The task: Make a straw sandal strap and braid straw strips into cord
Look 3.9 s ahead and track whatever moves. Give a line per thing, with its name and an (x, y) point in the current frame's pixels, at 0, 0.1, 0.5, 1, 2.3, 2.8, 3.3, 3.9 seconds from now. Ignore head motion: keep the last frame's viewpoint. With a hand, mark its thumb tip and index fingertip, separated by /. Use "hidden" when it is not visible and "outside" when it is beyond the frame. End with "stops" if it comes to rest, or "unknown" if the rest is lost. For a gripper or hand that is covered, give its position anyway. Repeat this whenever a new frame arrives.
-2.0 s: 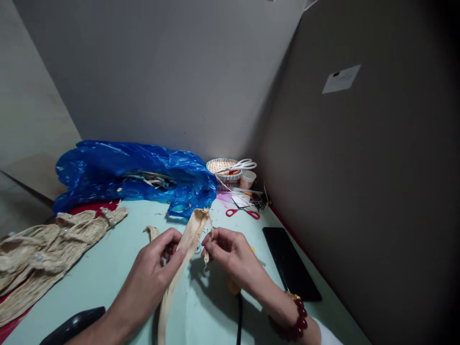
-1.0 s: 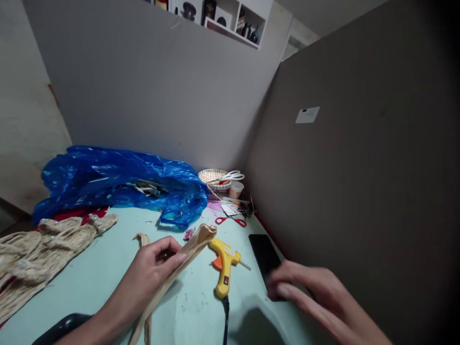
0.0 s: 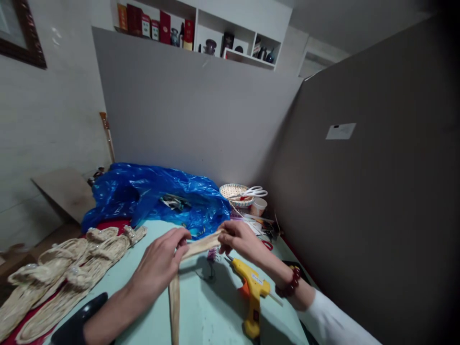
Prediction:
wide straw strip: (193, 249) (188, 232) (167, 225) (176, 229) hidden (201, 209) stops
long straw strip: (175, 302) (175, 302) (175, 302) (175, 302) (222, 281) (220, 287) (210, 321) (212, 325)
left hand: (189, 244)/(193, 243) (177, 231)/(180, 228) (166, 214)/(164, 217) (179, 228)/(177, 222) unknown
right hand: (215, 237)/(215, 240) (205, 222)/(205, 224) (189, 209)/(190, 208) (192, 215)/(193, 219) (224, 262)/(221, 256) (226, 274)/(224, 263) (222, 286)/(219, 278) (236, 270)/(238, 290)

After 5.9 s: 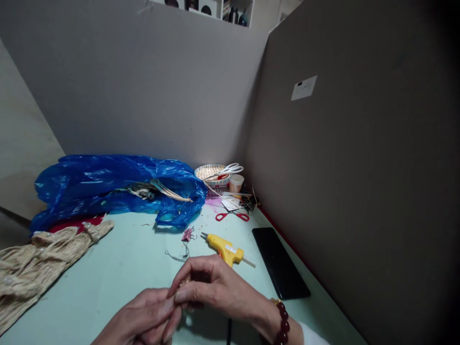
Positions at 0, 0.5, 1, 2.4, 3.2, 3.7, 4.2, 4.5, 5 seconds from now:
long straw strip: (175, 309) hidden hidden (126, 315) (165, 268) (166, 264) (155, 291) outside (129, 318)
pink binder clip with wire: (188, 235) (188, 235) (188, 235) (179, 272) (175, 258) (175, 262) (172, 268) (166, 263) (153, 252)
right hand: (174, 296)/(175, 297) (168, 291)/(182, 301) (174, 277)/(184, 293) (184, 272)/(182, 264) (186, 253)/(181, 261) (188, 255)/(185, 264) (182, 261)/(179, 270) (177, 252)/(174, 235) (178, 258)/(178, 274)

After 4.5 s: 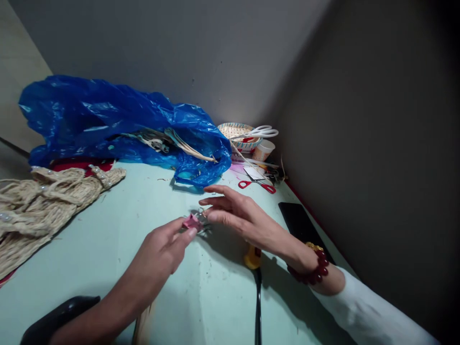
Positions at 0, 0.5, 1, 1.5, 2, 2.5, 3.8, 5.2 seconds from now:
long straw strip: (146, 318) (157, 277) (175, 258) (193, 233) (192, 233) (188, 237) (186, 241) (182, 275)
pink binder clip with wire: (191, 223) (178, 210) (194, 205) (209, 194) (206, 195) (204, 194) (206, 195) (209, 216)
yellow glue gun: (253, 249) (253, 249) (253, 249) (253, 249) (253, 249) (253, 249) (253, 249) (256, 226)
left hand: (201, 228)/(197, 241) (185, 213)/(186, 225) (203, 209)/(200, 218) (215, 199)/(211, 208) (210, 199)/(207, 208) (213, 197)/(208, 211) (215, 201)/(209, 212) (212, 226)/(208, 243)
right hand: (211, 216)/(204, 196) (208, 221)/(207, 238) (231, 195)/(232, 199) (225, 180)/(227, 180) (225, 189)/(222, 187) (225, 191)/(227, 200) (221, 186)/(218, 191) (253, 215)/(248, 207)

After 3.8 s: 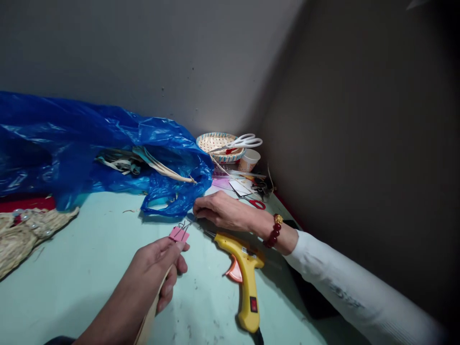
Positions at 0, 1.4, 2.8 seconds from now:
long straw strip: (152, 309) outside outside
pink binder clip with wire: (179, 234) (178, 274) (191, 276)
yellow glue gun: (246, 265) (243, 261) (254, 250)
left hand: (192, 240)/(187, 250) (186, 284)/(184, 305) outside
right hand: (200, 214)/(197, 221) (240, 248)/(234, 236) (196, 319)/(197, 325)

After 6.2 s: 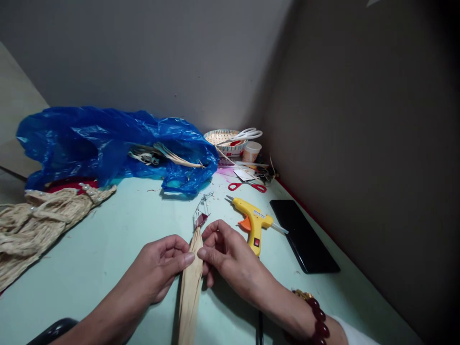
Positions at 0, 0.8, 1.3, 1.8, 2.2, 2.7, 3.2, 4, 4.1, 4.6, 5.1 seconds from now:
long straw strip: (190, 287) (191, 297) (187, 303) (186, 300) (159, 295) (145, 297) (137, 314) (193, 291) (193, 289) (191, 289) (192, 295)
left hand: (200, 252)/(189, 257) (205, 267)/(189, 258) (192, 257)/(189, 267) (190, 266)/(186, 260) (186, 254)/(181, 266) (173, 257)/(166, 281) (162, 288)/(146, 311) (204, 256)/(191, 261) (205, 254)/(192, 259) (202, 263)/(207, 252) (204, 260)/(196, 267)
right hand: (198, 249)/(204, 243) (194, 263)/(200, 235) (203, 266)/(206, 242) (199, 263)/(200, 251) (204, 244)/(207, 249) (209, 266)/(209, 269) (211, 268)/(215, 277) (190, 265)/(195, 263) (193, 264)/(196, 268) (200, 267)/(194, 270) (199, 265)/(197, 271)

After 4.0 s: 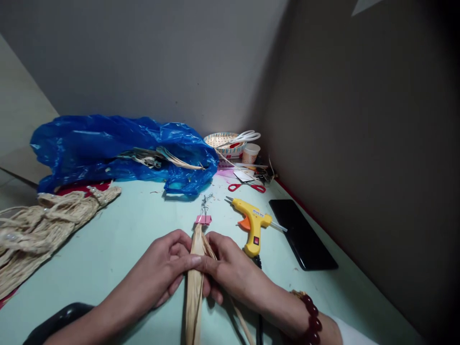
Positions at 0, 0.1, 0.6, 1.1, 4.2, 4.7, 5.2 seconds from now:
long straw strip: (194, 286) (195, 283) (193, 283) (194, 289) (147, 272) (195, 284) (209, 256)
left hand: (205, 252)/(193, 257) (206, 251)/(193, 256) (203, 259)/(207, 249) (204, 256)/(197, 264) unknown
right hand: (191, 261)/(196, 259) (194, 260)/(197, 264) (201, 263)/(196, 266) (200, 261)/(198, 267) (215, 253)/(212, 259) (212, 253)/(214, 261) (206, 249)/(215, 267)

